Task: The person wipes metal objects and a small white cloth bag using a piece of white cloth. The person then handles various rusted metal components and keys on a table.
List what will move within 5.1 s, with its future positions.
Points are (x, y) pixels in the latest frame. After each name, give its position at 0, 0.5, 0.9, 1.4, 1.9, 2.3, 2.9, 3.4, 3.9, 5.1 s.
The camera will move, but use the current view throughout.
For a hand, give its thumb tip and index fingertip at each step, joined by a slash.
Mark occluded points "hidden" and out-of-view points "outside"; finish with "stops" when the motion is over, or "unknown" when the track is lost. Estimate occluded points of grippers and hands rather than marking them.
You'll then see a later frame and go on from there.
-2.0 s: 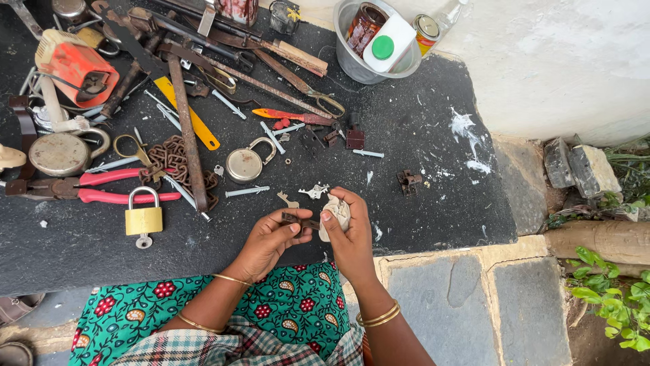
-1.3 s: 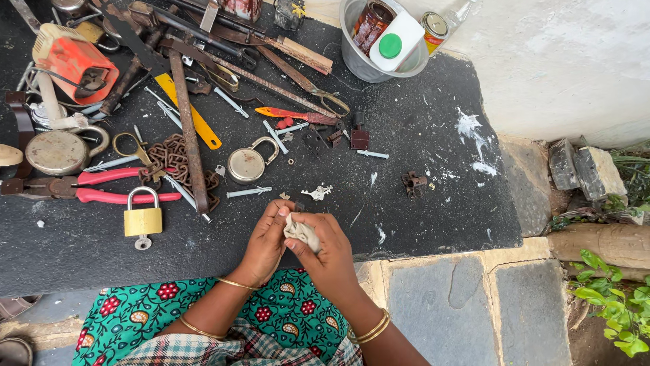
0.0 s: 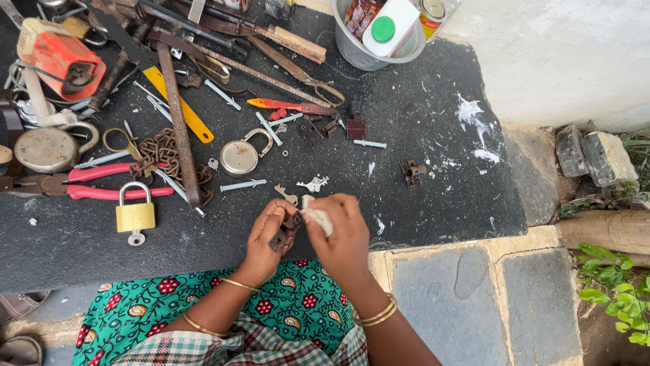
small white cloth: (318, 217) (273, 263) (302, 231) (318, 225) (283, 252) (327, 222) (325, 218) (285, 258) (289, 239) (317, 244)
small rusty metal latch: (286, 233) (290, 220) (278, 240) (285, 235) (289, 219) (287, 234) (284, 234) (287, 218) (288, 215) (269, 215)
left hand: (279, 209)/(294, 216) (278, 207)/(291, 212) (276, 211)/(293, 216) (279, 213)/(295, 221) (273, 209)/(289, 215) (279, 213)/(295, 221) (276, 212)/(293, 220) (273, 207)/(292, 208) (271, 207)/(286, 210) (257, 196)/(275, 201)
right hand: (310, 218)/(314, 206) (267, 270)/(268, 253) (291, 233)/(296, 221) (304, 224)/(309, 212) (272, 261)/(275, 244) (312, 221)/(318, 209) (314, 219)/(317, 207) (274, 265)/(274, 250) (282, 249)/(279, 234) (331, 225)/(327, 223)

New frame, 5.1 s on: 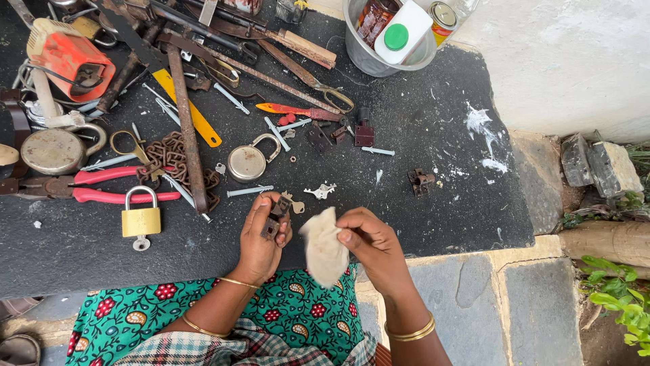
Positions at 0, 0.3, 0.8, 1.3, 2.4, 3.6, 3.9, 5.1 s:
small white cloth: (325, 248) (319, 241) (356, 221) (330, 238) (330, 237) (320, 247) (317, 248) (326, 252)
small rusty metal latch: (276, 217) (277, 218) (279, 217) (297, 213) (308, 223) (311, 217) (311, 218) (317, 227)
left hand: (265, 198)/(282, 203) (266, 199)/(283, 203) (267, 198)/(285, 204) (289, 207)/(298, 201) (303, 217)/(313, 216) (307, 223)/(311, 200) (306, 224)/(307, 195) (307, 226)/(313, 221)
right hand: (340, 229)/(335, 227) (344, 222)/(340, 216) (309, 241)/(312, 230) (311, 229)/(310, 225) (324, 222)/(329, 218) (318, 227)/(325, 219) (313, 227)/(314, 205) (323, 234)/(325, 220)

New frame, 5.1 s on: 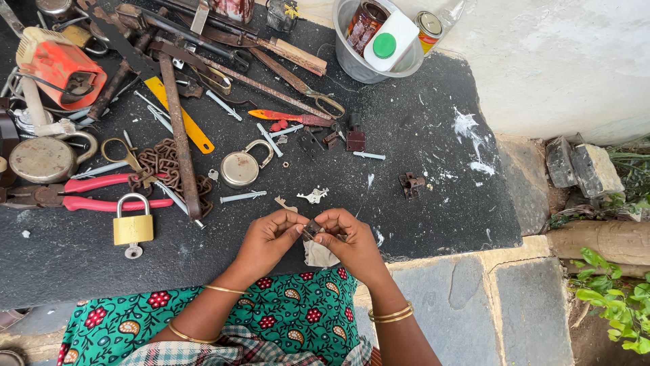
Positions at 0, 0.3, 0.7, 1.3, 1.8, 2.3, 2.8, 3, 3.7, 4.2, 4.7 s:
small white cloth: (320, 254) (317, 242) (316, 241) (311, 255) (309, 256) (331, 236) (301, 275) (319, 239) (308, 223) (319, 242) (297, 285)
small rusty metal latch: (311, 230) (301, 229) (308, 233) (307, 235) (299, 226) (291, 215) (279, 215) (291, 217) (301, 242) (291, 236) (300, 250)
left hand: (300, 229)/(307, 224) (294, 221)/(300, 220) (295, 221)/(300, 223) (289, 218)/(290, 217) (312, 233)/(302, 218) (282, 210)/(295, 216) (271, 204)/(287, 209) (284, 211)/(296, 214) (306, 254)/(317, 226) (278, 214)/(303, 239) (296, 228)/(305, 249)
right hand: (317, 237)/(318, 222) (298, 255)/(305, 214) (297, 242)/(303, 215) (296, 250)/(301, 232) (298, 243)/(305, 207) (354, 215)/(349, 208) (307, 249)/(304, 240) (338, 221)/(336, 215) (304, 226)/(310, 220) (333, 216)/(319, 204) (302, 232)/(310, 226)

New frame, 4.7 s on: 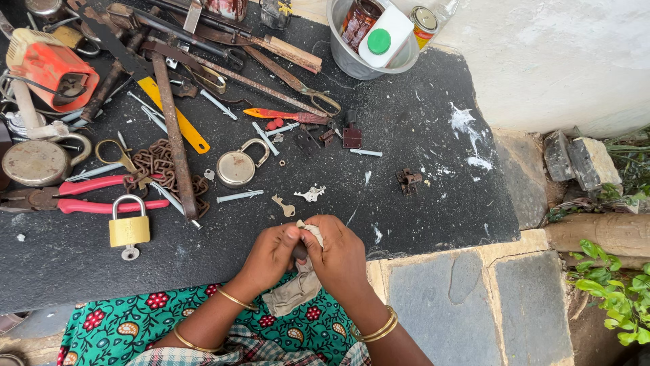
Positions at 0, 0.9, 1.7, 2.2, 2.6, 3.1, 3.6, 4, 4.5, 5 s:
small white cloth: (297, 285) (315, 283) (315, 256) (286, 224) (278, 234) (289, 241) (316, 274) (318, 274) (317, 270) (307, 277)
small rusty metal latch: (300, 249) (306, 243) (281, 218) (277, 235) (284, 214) (282, 216) (278, 221) (279, 220) (284, 219) (291, 238)
left hand: (294, 228)/(305, 249) (326, 254)/(311, 227) (265, 204)/(287, 213) (265, 207)/(288, 219) (262, 208)/(285, 214) (267, 209)/(290, 218) (258, 204)/(284, 212) (262, 205)/(287, 211) (264, 205)/(294, 208) (278, 214)/(303, 218)
right hand: (301, 231)/(309, 225) (312, 223)/(320, 225) (324, 218)/(317, 203) (287, 241)/(285, 211) (283, 250)/(273, 225) (292, 246)/(279, 227) (309, 232)/(309, 222) (314, 228)/(311, 223) (316, 225)/(312, 221) (302, 242)/(294, 229)

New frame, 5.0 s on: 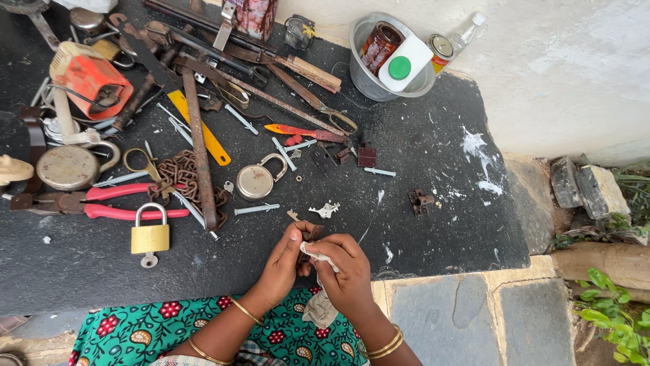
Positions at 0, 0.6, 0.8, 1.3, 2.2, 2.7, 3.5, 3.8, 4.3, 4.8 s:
small rusty metal latch: (305, 254) (297, 238) (297, 239) (311, 250) (314, 244) (315, 254) (322, 247) (319, 232) (318, 228) (321, 233)
left hand: (294, 230)/(317, 235) (278, 219)/(308, 229) (277, 219)/(315, 229) (297, 228)/(328, 228) (307, 248)/(312, 235) (306, 256)/(311, 248) (311, 254)/(316, 233) (317, 250)/(319, 225) (315, 243)/(321, 229) (318, 249)/(323, 224)
right hand: (317, 259)/(309, 246) (330, 246)/(324, 237) (325, 253)/(315, 241) (319, 252)/(316, 232) (326, 257)/(320, 234) (322, 263)/(318, 242) (323, 252)/(325, 233) (324, 243)/(332, 241) (326, 242)/(328, 238) (327, 242)/(324, 228)

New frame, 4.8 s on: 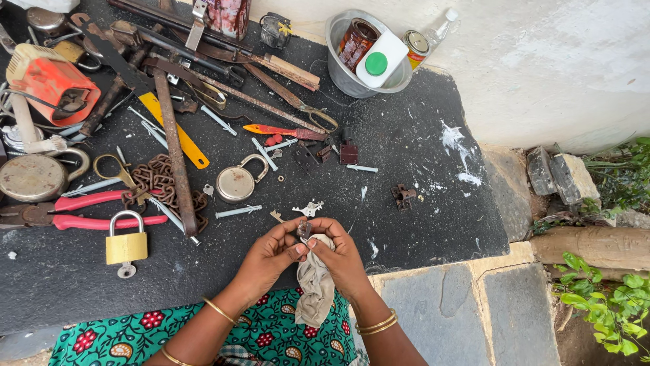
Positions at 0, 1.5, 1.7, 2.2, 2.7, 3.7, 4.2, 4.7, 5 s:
small white cloth: (315, 283) (320, 286) (319, 289) (318, 290) (319, 286) (318, 286) (336, 275) (309, 269) (323, 279)
small rusty metal latch: (305, 232) (297, 239) (297, 241) (306, 245) (309, 248) (305, 244) (289, 239) (282, 253) (302, 249)
left hand: (303, 247)/(306, 222) (293, 246)/(290, 242) (293, 243)/(294, 242) (300, 253)/(297, 233) (299, 250)/(300, 246) (305, 256)/(305, 233) (291, 246)/(296, 232) stops
right hand: (311, 240)/(308, 227) (309, 250)/(309, 237) (305, 252)/(307, 245) (311, 245)/(312, 235) (313, 246)/(312, 238) (315, 244)/(315, 238) (360, 225)/(357, 219) (295, 253)/(297, 245) (316, 243)/(321, 240)

